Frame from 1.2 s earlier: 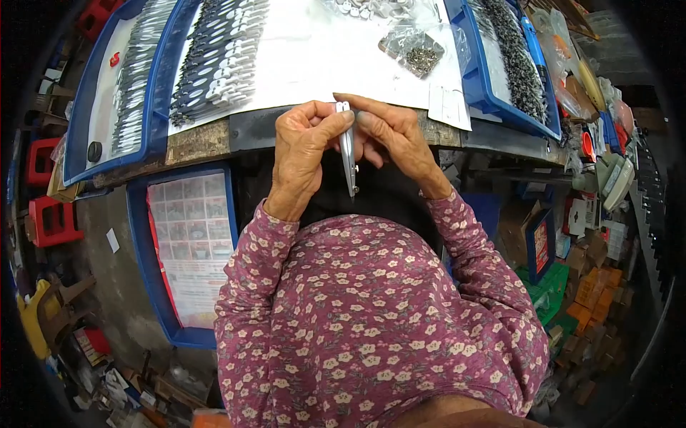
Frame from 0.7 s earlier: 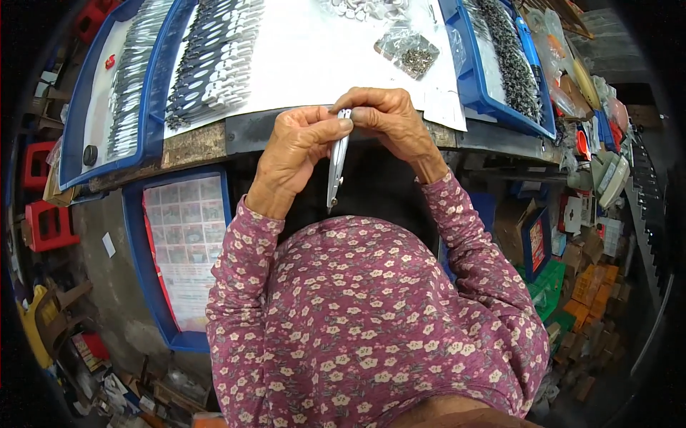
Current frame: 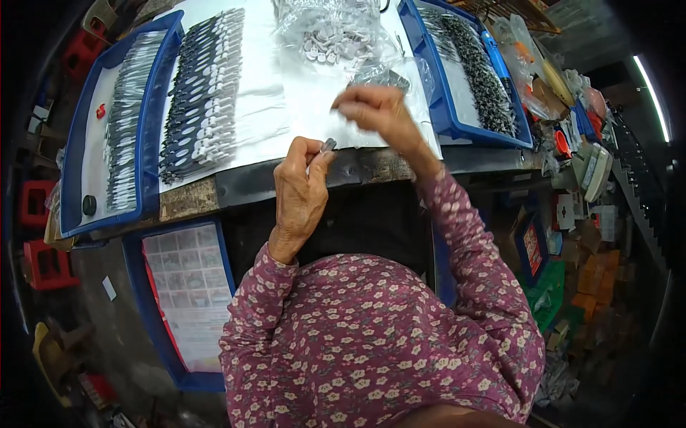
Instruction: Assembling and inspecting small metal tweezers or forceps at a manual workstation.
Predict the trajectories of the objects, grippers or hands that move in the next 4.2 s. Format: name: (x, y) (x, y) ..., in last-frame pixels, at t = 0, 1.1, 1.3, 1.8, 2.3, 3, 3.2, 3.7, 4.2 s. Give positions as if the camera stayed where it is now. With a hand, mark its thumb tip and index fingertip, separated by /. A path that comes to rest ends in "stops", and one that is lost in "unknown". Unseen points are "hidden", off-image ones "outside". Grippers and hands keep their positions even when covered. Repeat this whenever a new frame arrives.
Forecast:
silver metal compass-like tool: (326, 148) (300, 163) (298, 166) (310, 176) (313, 211) (315, 251) (320, 263) (330, 278) hidden
white plastic cap with stem: hidden (322, 91) (318, 146) (329, 165) (330, 203) (327, 248) (330, 261) (337, 276) (337, 278)
left hand: (327, 153)/(320, 154) (299, 169)/(294, 166) (298, 171)/(293, 168) (307, 182)/(302, 179) (311, 217)/(307, 213) (319, 255)/(314, 249) (324, 266)/(319, 261) (333, 279)/(328, 275) (332, 282)/(330, 276)
right hand: (342, 108)/(334, 105) (325, 94)/(322, 94) (323, 145)/(314, 140) (331, 169)/(326, 161) (332, 204)/(326, 197) (333, 252)/(329, 245) (336, 267)/(333, 257) (341, 281)/(337, 270) (341, 280)/(340, 273)

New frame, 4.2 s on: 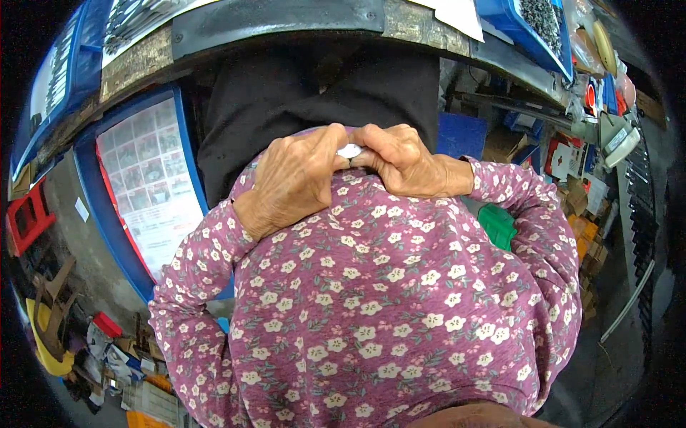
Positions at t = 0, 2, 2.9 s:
white plastic cap with stem: (349, 151) outside outside
left hand: (338, 158)/(337, 146) (388, 2)/outside outside
right hand: (356, 156)/(355, 144) outside outside

